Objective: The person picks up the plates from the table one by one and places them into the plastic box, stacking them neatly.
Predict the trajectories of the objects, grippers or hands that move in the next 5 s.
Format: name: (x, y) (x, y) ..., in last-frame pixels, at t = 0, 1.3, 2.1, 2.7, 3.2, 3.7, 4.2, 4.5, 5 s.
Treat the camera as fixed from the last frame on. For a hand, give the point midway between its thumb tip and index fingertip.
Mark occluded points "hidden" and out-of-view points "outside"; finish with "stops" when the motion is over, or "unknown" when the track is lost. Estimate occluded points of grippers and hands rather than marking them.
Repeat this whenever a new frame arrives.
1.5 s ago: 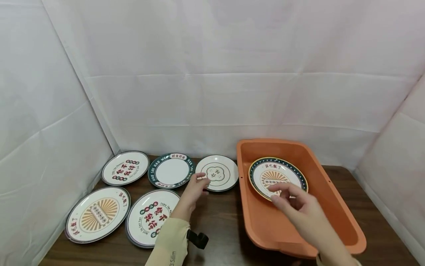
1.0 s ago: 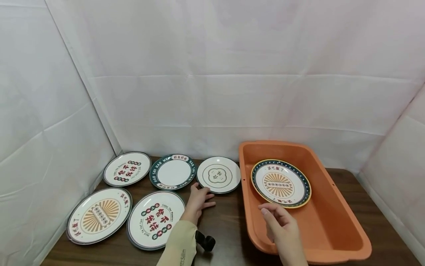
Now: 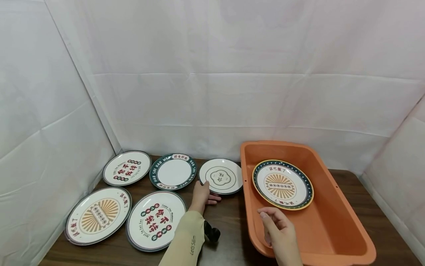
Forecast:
white plate with green flower emblem: (221, 177) (210, 179) (219, 198) (223, 227) (227, 232) (227, 249) (231, 245) (231, 235) (243, 210)
left hand: (205, 180) (196, 184) (196, 191) (201, 203) (204, 208) (210, 221) (217, 210) (212, 202) (216, 200)
right hand: (260, 207) (260, 206) (265, 204) (266, 203) (261, 202) (248, 214) (253, 211) (260, 204) (279, 198)

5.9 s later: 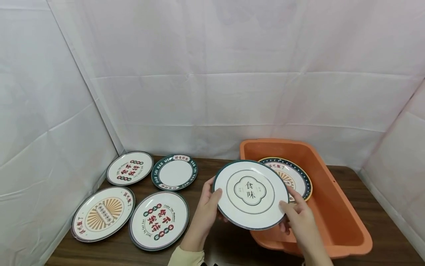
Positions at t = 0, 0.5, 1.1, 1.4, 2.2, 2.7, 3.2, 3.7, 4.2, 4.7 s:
white plate with green flower emblem: (251, 194) (281, 162) (294, 155) (294, 163) (287, 174) (285, 179) stops
left hand: (222, 179) (247, 151) (264, 151) (265, 159) (265, 173) (269, 179) stops
right hand: (283, 189) (311, 157) (317, 153) (316, 160) (308, 173) (307, 180) (306, 180) stops

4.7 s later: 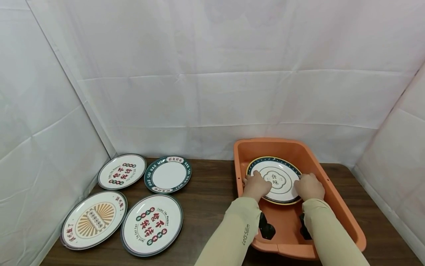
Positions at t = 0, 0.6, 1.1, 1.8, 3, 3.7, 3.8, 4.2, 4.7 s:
white plate with green flower emblem: (276, 180) (237, 180) stops
orange plastic box: (293, 199) (293, 199) (293, 199) (282, 199) (245, 198) stops
left hand: (262, 176) (274, 155) (260, 207) (232, 198) (199, 203) stops
right hand: (298, 181) (302, 155) (339, 195) (328, 204) (292, 203) stops

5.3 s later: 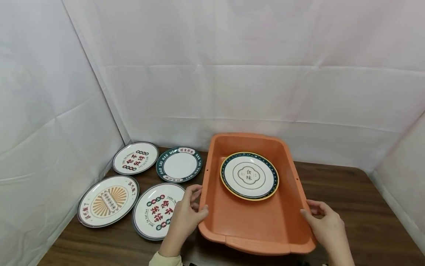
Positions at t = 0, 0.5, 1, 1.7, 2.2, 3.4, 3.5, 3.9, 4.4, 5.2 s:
white plate with red characters: (160, 211) (160, 211) (160, 211) (162, 211) (161, 214) (158, 226) (158, 226) (152, 204) (170, 196) (222, 199)
right hand: (301, 202) (298, 201) (310, 189) (295, 191) (298, 192) (296, 192) (296, 192) (295, 192) (292, 192) (271, 191)

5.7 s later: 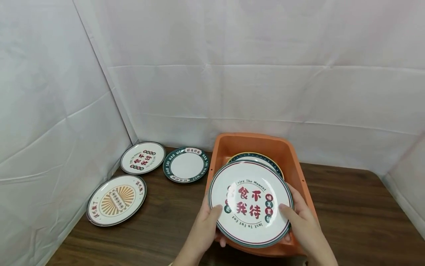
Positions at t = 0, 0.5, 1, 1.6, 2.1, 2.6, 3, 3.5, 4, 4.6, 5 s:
white plate with red characters: (251, 203) (249, 207) (252, 201) (264, 155) (256, 149) (256, 157) (256, 162) (255, 169) (254, 174) stops
left hand: (221, 191) (219, 190) (217, 176) (229, 138) (230, 142) (232, 150) (232, 154) (232, 165) (233, 172) stops
right hand: (281, 188) (279, 188) (285, 181) (297, 146) (283, 144) (281, 153) (282, 157) (279, 167) (278, 174) stops

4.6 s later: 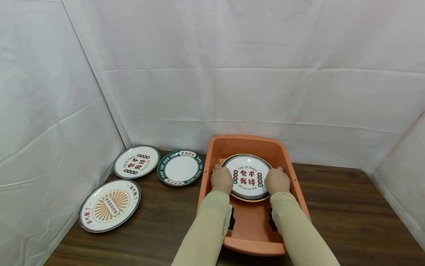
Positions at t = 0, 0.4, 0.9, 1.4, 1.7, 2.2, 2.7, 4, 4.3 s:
left hand: (227, 174) (227, 174) (226, 171) (229, 162) (221, 138) (161, 165) (160, 176) (164, 173) (165, 172)
right hand: (271, 176) (271, 177) (269, 177) (270, 169) (273, 148) (327, 184) (327, 196) (329, 204) (330, 203)

